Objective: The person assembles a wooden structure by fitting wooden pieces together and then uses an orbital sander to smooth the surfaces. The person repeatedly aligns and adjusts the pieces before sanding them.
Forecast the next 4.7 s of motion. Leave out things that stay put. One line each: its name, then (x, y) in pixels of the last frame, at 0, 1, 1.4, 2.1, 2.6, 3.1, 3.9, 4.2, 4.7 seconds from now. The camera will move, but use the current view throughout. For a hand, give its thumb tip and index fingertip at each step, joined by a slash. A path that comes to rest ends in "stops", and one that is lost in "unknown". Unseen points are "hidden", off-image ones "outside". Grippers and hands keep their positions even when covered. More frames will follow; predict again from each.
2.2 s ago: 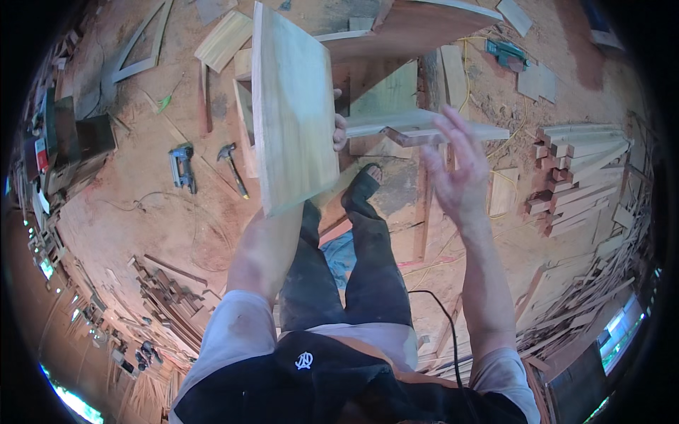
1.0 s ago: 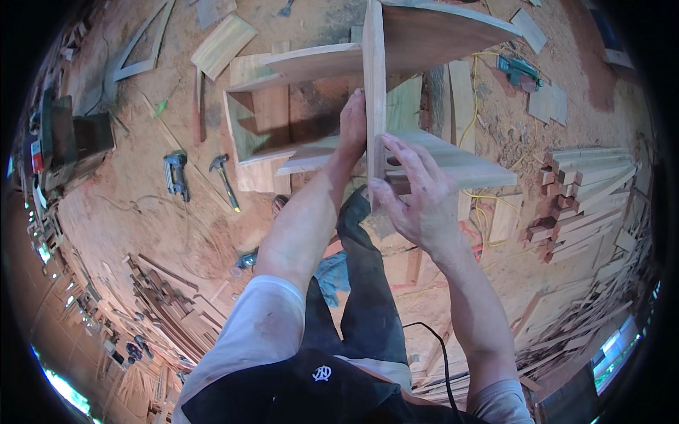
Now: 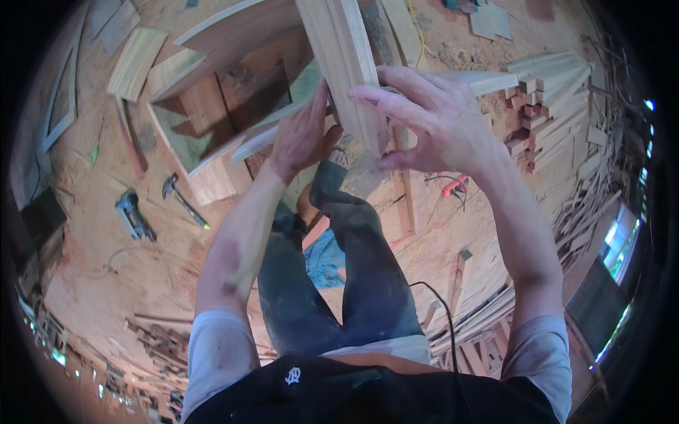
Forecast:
pale square wooden panel with beveled edge: (345, 58) (342, 49) (330, 25) (350, 52) (363, 62) (346, 54) (333, 56) (337, 57) (345, 80)
left hand: (337, 128)/(323, 77) (338, 114)/(323, 76) (336, 107)/(324, 74) (307, 22)/(340, 11) (315, 28)/(353, 26) (316, 39)/(347, 44) (319, 46)/(345, 55) (325, 53)/(343, 60) (350, 108)/(322, 49)
right hand: (389, 157)/(354, 90) (368, 130)/(360, 86) (372, 108)/(364, 86) (373, 108)/(372, 81) (379, 114)/(381, 92) (379, 114)/(379, 92) (362, 98)/(370, 77) (371, 98)/(375, 83) (366, 113)/(375, 83)

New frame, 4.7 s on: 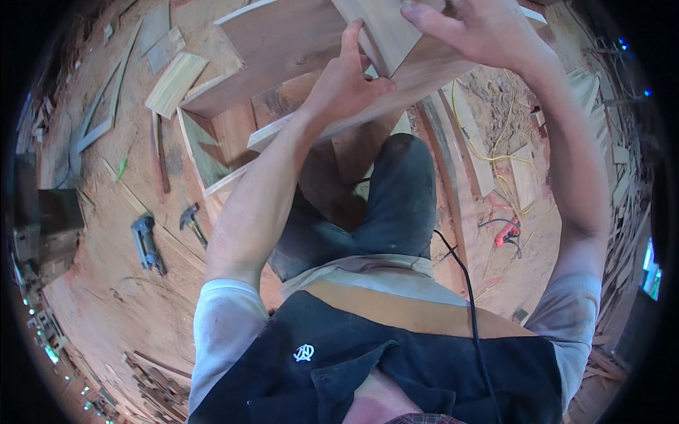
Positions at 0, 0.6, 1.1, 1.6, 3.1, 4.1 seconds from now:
pale square wooden panel with beveled edge: (382, 23) (397, 15) (379, 17) outside (382, 15) (395, 4)
left hand: (393, 85)/(355, 25) (393, 87)/(364, 34) (389, 80)/(357, 40) (376, 73)/(374, 69) (386, 76)/(389, 71) (403, 95)/(405, 78)
right hand: (409, 10)/outside outside outside outside (426, 25)/outside (440, 16)/outside

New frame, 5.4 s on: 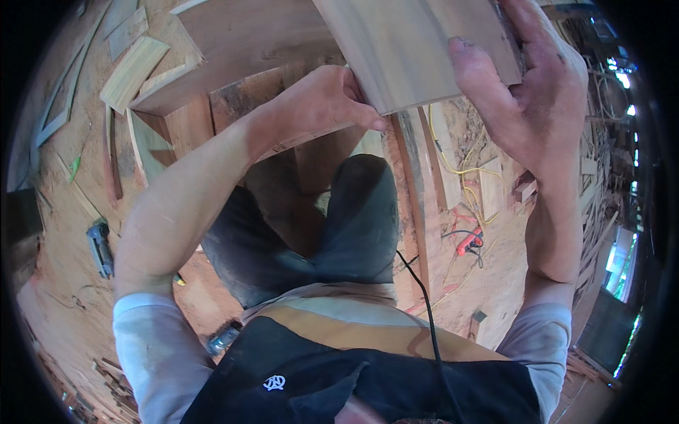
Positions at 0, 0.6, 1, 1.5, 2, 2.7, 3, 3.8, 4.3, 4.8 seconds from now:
pale square wooden panel with beveled edge: (414, 40) outside outside outside outside (370, 10) (437, 39) (398, 51) (401, 37) (349, 4)
left hand: (379, 122)/(385, 104) (385, 78)/(373, 54) (376, 80)/(365, 60) unknown
right hand: (467, 53)/outside (445, 47)/outside (442, 43)/outside (435, 38)/(439, 11) (440, 46)/(448, 16) (465, 48)/(457, 10) (468, 61)/(477, 52) (480, 71)/(467, 29) (498, 76)/(454, 23) (456, 134)/(521, 70)

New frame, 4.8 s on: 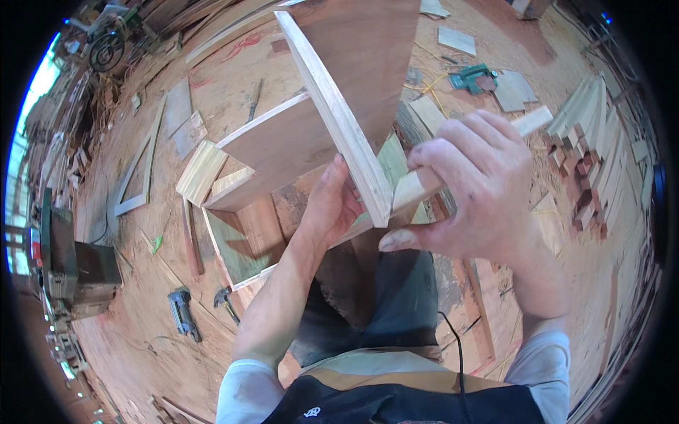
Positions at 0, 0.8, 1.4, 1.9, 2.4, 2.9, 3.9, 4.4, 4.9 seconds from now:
pale square wooden panel with beveled edge: (337, 122) (371, 151) (292, 165) (187, 256) (165, 345) (210, 299) (254, 242) (252, 262) (247, 265)
teal grinder-style sander with orange disc: hidden hidden hidden (278, 401) (278, 401) (278, 401) (301, 403) (273, 390) (200, 348)
left hand: (338, 153)/(362, 152) (353, 163)/(361, 154) (308, 159)/(352, 148) (196, 241)/(216, 218) (167, 345)/(198, 317) (207, 386)/(206, 378) (294, 398)/(308, 398) (275, 387)/(271, 386) (186, 354)/(191, 334)
right hand: (382, 240)/(428, 161) (382, 238)/(446, 179) (384, 232)/(443, 149) (425, 172)/(440, 107) (218, 347)/(202, 303) (208, 283)/(209, 280) (280, 241)/(282, 233) (282, 271)/(290, 270) (229, 350)/(228, 344)

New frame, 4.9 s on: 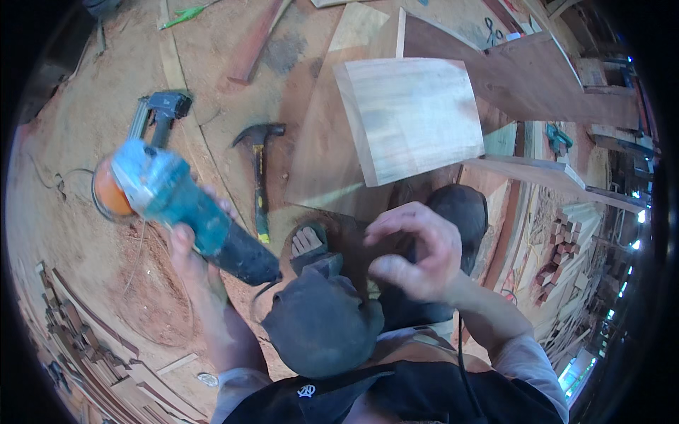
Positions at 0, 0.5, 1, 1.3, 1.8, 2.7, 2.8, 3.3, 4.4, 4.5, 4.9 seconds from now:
teal grinder-style sander with orange disc: (191, 214) (187, 191) (182, 203) (194, 181) (219, 179) (280, 147) (280, 129) (291, 163) (298, 175) (300, 186) (309, 204)
left hand: (178, 225)/(189, 176) (170, 207)/(189, 148) (168, 234)/(188, 157) (152, 168)/(199, 122) (206, 173)/(233, 125) (306, 155)/(266, 108) (305, 138)/(267, 87) (310, 181)/(281, 117) (309, 196)/(288, 130) (310, 204)/(292, 139) (313, 221)/(298, 154)
right hand: (398, 251)/(399, 235) (433, 410)/(411, 404) (430, 418)/(397, 404) (278, 277)/(260, 238) (267, 276)/(272, 179) (373, 76)/(383, 52) (372, 77)/(382, 52) (372, 78)/(386, 57) (377, 72)/(386, 59) (378, 72)/(386, 59) (382, 68)/(388, 62)

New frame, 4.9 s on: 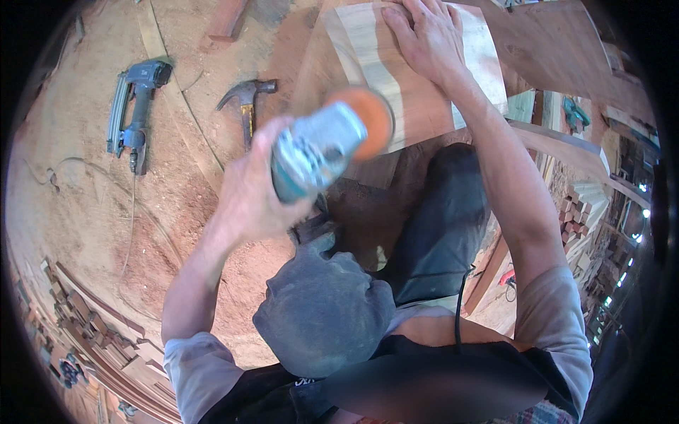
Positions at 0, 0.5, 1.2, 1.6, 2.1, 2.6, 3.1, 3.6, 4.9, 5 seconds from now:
teal grinder-style sander with orange disc: (303, 170) (279, 114) (324, 202) (312, 178) (307, 162) (262, 76) (323, 200) (270, 91) (294, 139) (313, 173)
left hand: (308, 190)/(286, 112) (292, 135)/(261, 61) (317, 218)/(306, 143) (310, 195)/(292, 118) (307, 184)/(287, 111) (283, 98)/(248, 30) (310, 217)/(308, 142) (285, 121)/(252, 49) (298, 165)/(277, 89) (304, 192)/(291, 115)

